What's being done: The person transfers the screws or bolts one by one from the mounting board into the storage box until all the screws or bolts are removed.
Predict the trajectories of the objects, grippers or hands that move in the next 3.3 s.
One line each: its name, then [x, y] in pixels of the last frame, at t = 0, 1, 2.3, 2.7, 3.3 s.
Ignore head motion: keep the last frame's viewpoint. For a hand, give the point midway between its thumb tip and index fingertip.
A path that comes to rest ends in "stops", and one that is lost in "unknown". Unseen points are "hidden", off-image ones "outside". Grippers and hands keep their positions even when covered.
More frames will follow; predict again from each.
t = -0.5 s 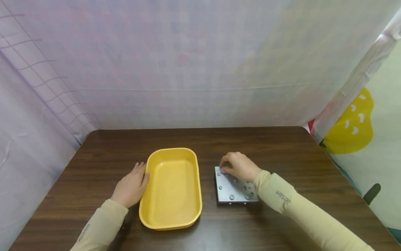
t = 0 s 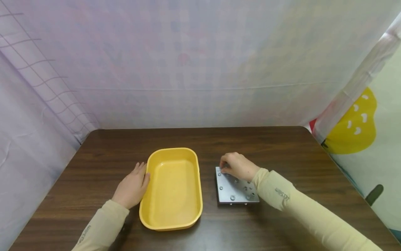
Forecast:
short silver bolt: [222, 169] [220, 170] [167, 175] [160, 187] [160, 187]
right hand: [226, 169] [227, 165] [179, 174] [176, 176] [188, 163]

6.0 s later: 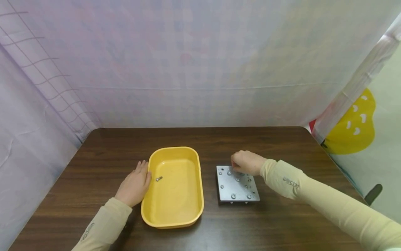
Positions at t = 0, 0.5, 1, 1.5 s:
long silver bolt: [234, 168] [234, 168] [222, 158] [195, 158]
right hand: [239, 168] [239, 163] [227, 152] [201, 154]

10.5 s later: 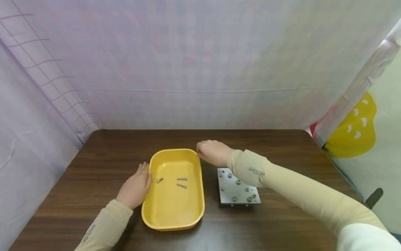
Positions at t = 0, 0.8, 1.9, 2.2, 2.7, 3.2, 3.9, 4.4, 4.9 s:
long silver bolt: [221, 176] [221, 176] [221, 175] [221, 175] [221, 174] [221, 173] [207, 161] [191, 165] [178, 170]
right hand: [204, 155] [222, 165] [226, 173] [227, 173] [227, 172] [227, 169] [213, 156] [197, 162] [185, 168]

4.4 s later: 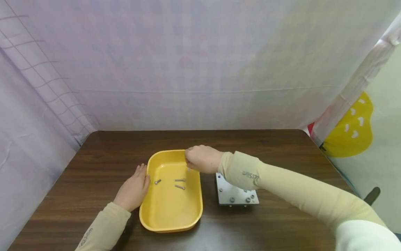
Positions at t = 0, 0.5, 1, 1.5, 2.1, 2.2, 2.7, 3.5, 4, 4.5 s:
long silver bolt: [188, 167] [174, 171] [187, 181] stops
right hand: [195, 163] [183, 169] [182, 170] [191, 166] [209, 166] [212, 166] [224, 167] [237, 171] [240, 175] [241, 176]

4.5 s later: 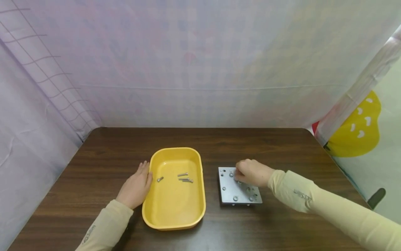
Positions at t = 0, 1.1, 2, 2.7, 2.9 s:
thick silver bolt: [239, 181] [240, 180] [234, 172] [211, 166] [207, 166]
right hand: [243, 176] [246, 178] [240, 166] [219, 163] [217, 163]

